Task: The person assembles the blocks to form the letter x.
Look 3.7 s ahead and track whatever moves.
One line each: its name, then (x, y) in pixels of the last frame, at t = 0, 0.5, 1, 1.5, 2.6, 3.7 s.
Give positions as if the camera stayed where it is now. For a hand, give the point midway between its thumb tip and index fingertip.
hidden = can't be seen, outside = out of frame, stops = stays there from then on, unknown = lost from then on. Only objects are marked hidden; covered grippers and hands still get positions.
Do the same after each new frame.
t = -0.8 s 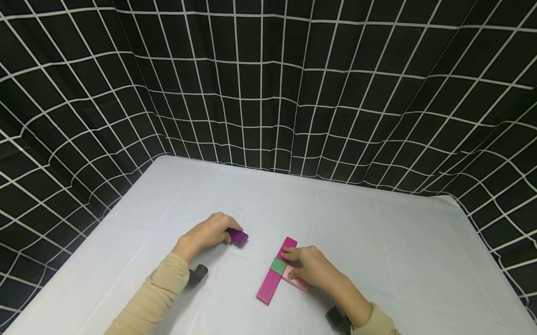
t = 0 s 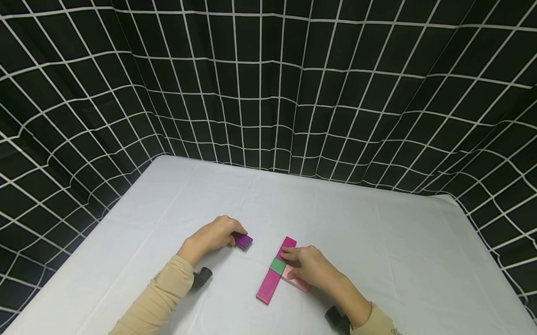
purple block: (242, 240) (246, 244) (252, 248) (255, 251) (261, 255) hidden
left hand: (245, 238) (248, 242) (253, 246) (257, 248) (263, 253) unknown

